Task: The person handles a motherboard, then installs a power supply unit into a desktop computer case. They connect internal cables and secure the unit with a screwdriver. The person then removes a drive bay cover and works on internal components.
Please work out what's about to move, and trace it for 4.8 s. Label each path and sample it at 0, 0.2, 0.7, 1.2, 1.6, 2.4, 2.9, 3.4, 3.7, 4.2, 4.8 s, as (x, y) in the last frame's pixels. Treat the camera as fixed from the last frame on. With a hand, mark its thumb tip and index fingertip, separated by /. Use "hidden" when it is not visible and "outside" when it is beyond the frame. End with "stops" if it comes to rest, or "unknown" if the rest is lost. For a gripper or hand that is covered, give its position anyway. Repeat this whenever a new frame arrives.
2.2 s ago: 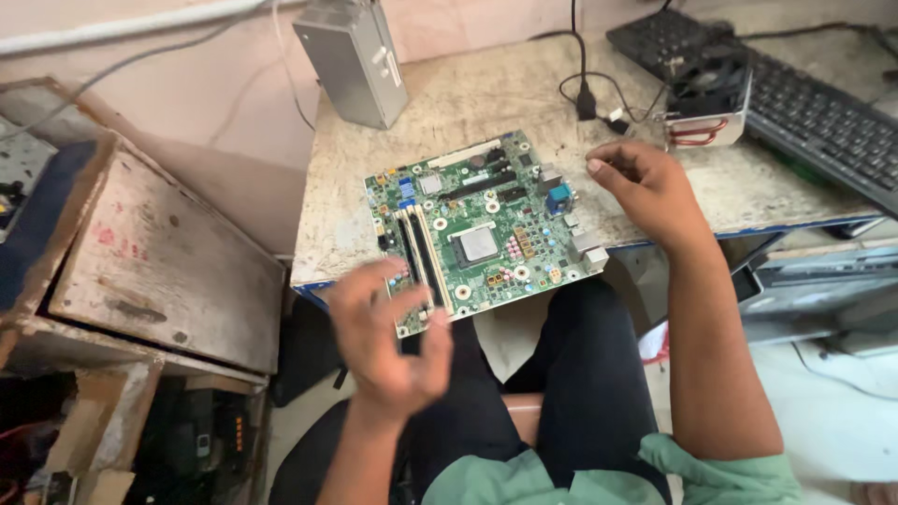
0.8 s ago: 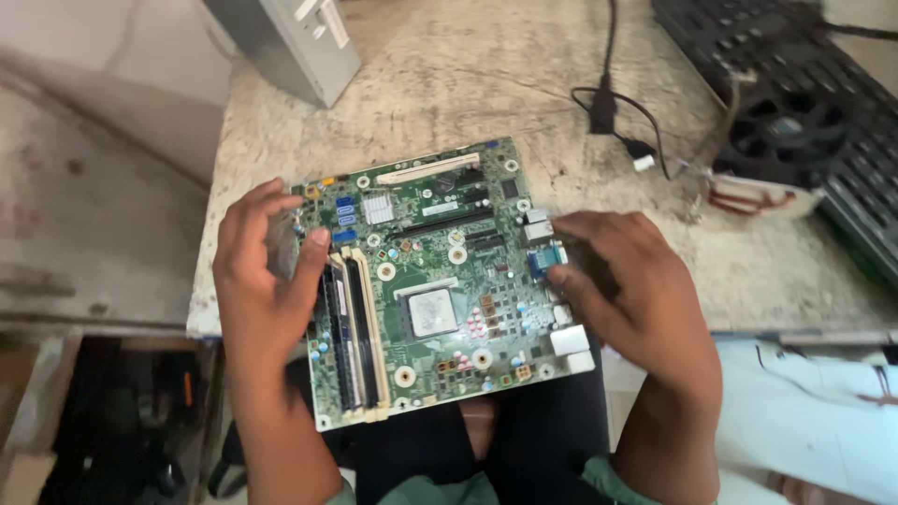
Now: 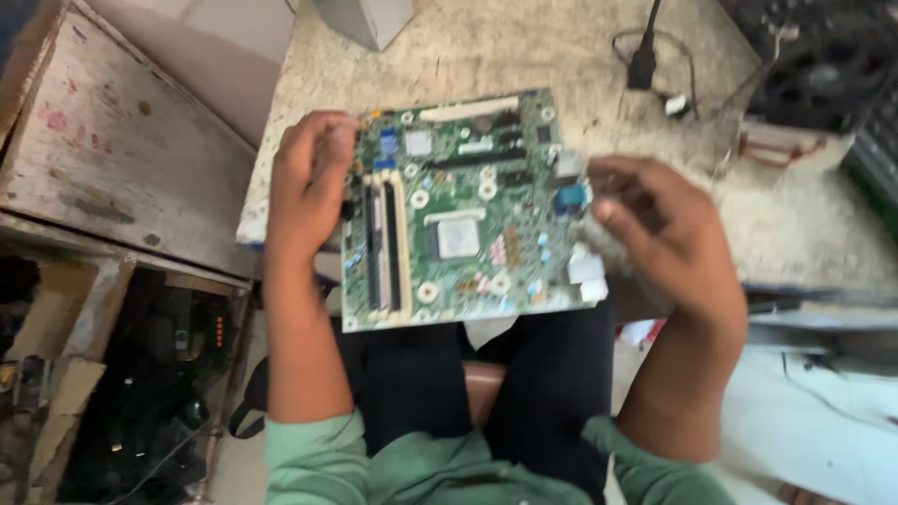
green motherboard: (466, 210) (468, 206) (470, 194) (469, 188) (478, 199) (454, 203) (521, 97) outside outside outside hidden
CPU cooler with black fan: (814, 105) (814, 105) (814, 105) (814, 105) (814, 105) (814, 105) (814, 105) (814, 105) (814, 105) (814, 105) outside
left hand: (348, 132)/(350, 126) (376, 145)/(365, 137) (385, 147)/(367, 136) (387, 146)/(368, 135) (384, 148)/(367, 132) (361, 133)/(343, 120) (350, 128)/(335, 122) (360, 138)/(344, 125) (355, 140)/(334, 122) (360, 141)/(339, 125) (363, 135)/(343, 126)
right hand: (596, 213)/(598, 170) (596, 195)/(603, 162) (403, 353)/(445, 214) (391, 353)/(436, 225) (407, 339)/(438, 223) (566, 273)/(544, 248) (693, 114)/(680, 104) unknown

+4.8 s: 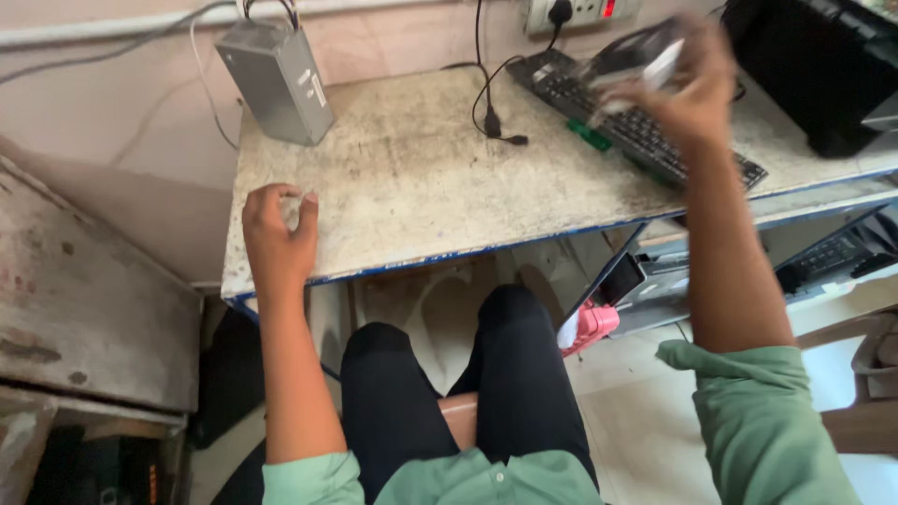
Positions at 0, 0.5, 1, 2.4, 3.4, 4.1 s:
CPU cooler with black fan: (643, 63) hidden hidden hidden (704, 108) (704, 108)
open desktop computer case: hidden hidden outside (209, 375) (360, 172) (330, 183)
hinged metal drive cage: hidden hidden hidden (149, 339) (149, 339) (219, 119)
left hand: (314, 200)/(297, 197) (329, 199)/(307, 193) (73, 287)/outside outside (453, 254)/(426, 202) (451, 253)/(416, 208)
right hand: (613, 92)/(674, 20) (634, 113)/(678, 65) (369, 242)/(366, 196) (332, 391)/(244, 370) (465, 343)/(472, 357) (357, 147)/(378, 130)

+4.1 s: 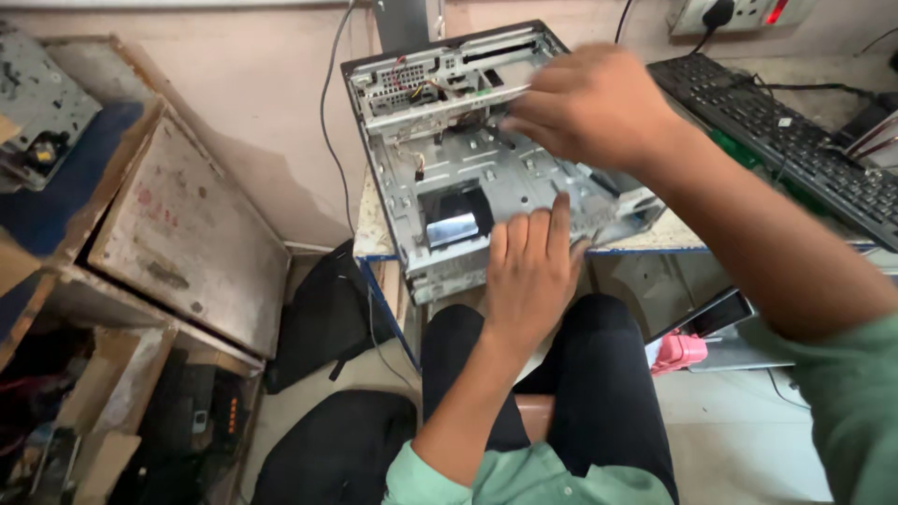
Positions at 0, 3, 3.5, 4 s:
grey power supply unit: (403, 24) outside (547, 24) (778, 121)
open desktop computer case: (484, 161) (471, 179) (495, 181) (503, 166)
left hand: (582, 248)/(559, 198) (576, 265)/(563, 231) (580, 264)/(551, 217) (538, 239)/(552, 209)
right hand: (514, 129)/(538, 115) outside unknown

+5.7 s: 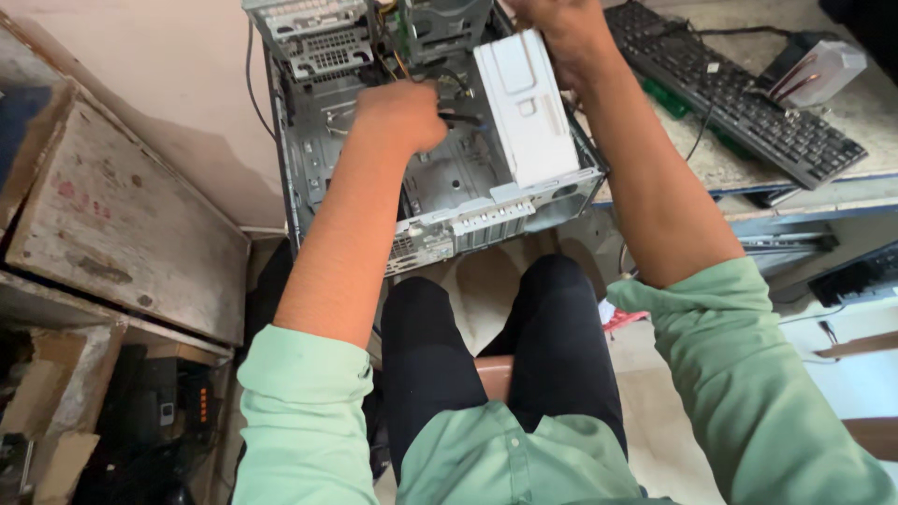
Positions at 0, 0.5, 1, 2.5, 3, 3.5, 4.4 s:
grey power supply unit: (526, 109) (538, 111) (544, 117) hidden (534, 133) (497, 110) (502, 111)
black cable with blue connector: (460, 119) (484, 133) (490, 126) (490, 111) (474, 134) (476, 121) (446, 111)
left hand: (425, 129)/(422, 107) (490, 149)/(483, 60) (506, 151)/(483, 79) (504, 140)/(475, 75) (484, 153)/(477, 86) (476, 136)/(466, 99) (425, 120)/(416, 103)
right hand: outside (508, 53)/(522, 59) (509, 57)/(529, 66) unknown

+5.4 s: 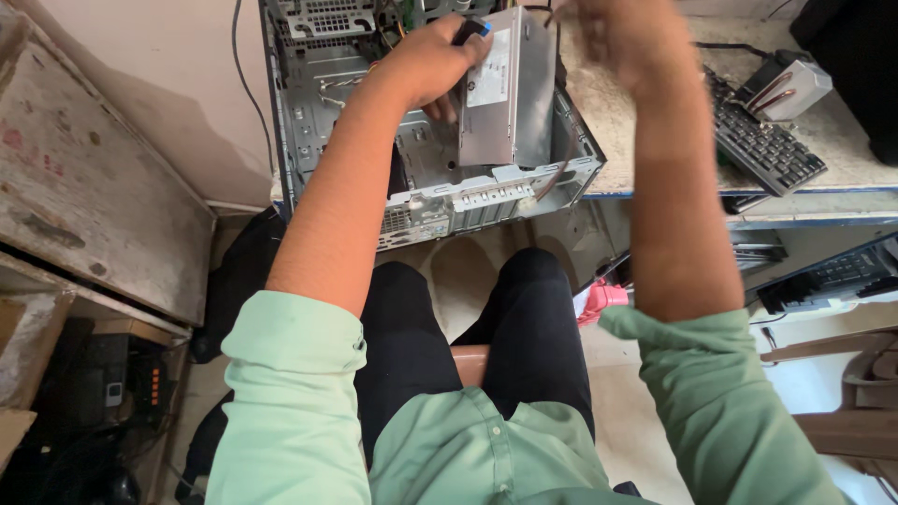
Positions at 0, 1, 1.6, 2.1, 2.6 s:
grey power supply unit: (508, 91) (504, 105) (512, 86) (507, 115) (522, 111)
black cable with blue connector: (470, 31) (468, 58) (470, 40) (473, 53) (465, 101)
left hand: (487, 40)/(473, 39) (473, 70)/(450, 117) (495, 49)/(457, 92) (492, 70)/(479, 93) (447, 121)/(454, 112)
right hand: (587, 0)/(579, 14) (577, 30)/(561, 29) (495, 83)/outside (484, 125)/(497, 39) (490, 103)/(478, 25)

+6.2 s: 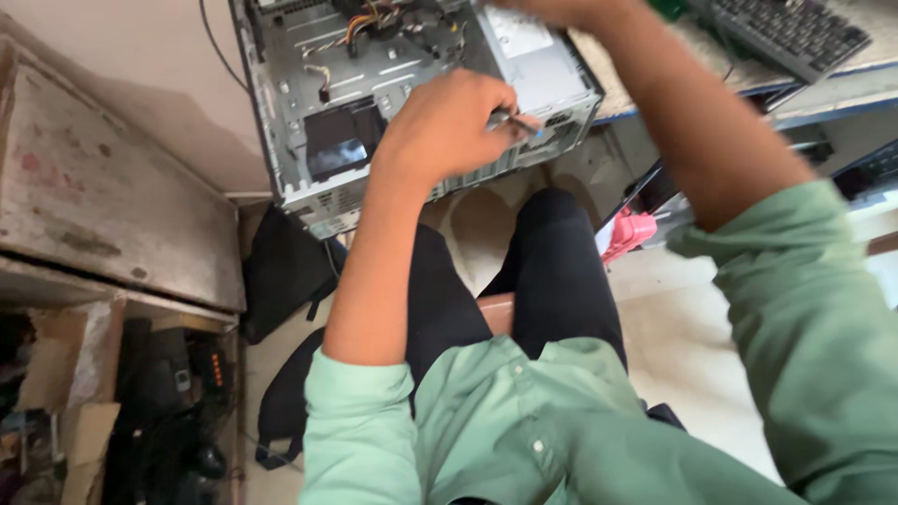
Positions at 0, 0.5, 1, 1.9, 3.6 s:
black cable with blue connector: (514, 119) (502, 116) (491, 83) (309, 148) (314, 127)
left hand: (524, 132)/(507, 118) (516, 136)/(492, 93) (511, 86)/(468, 89) (294, 111)/(343, 86) (305, 93)/(344, 65)

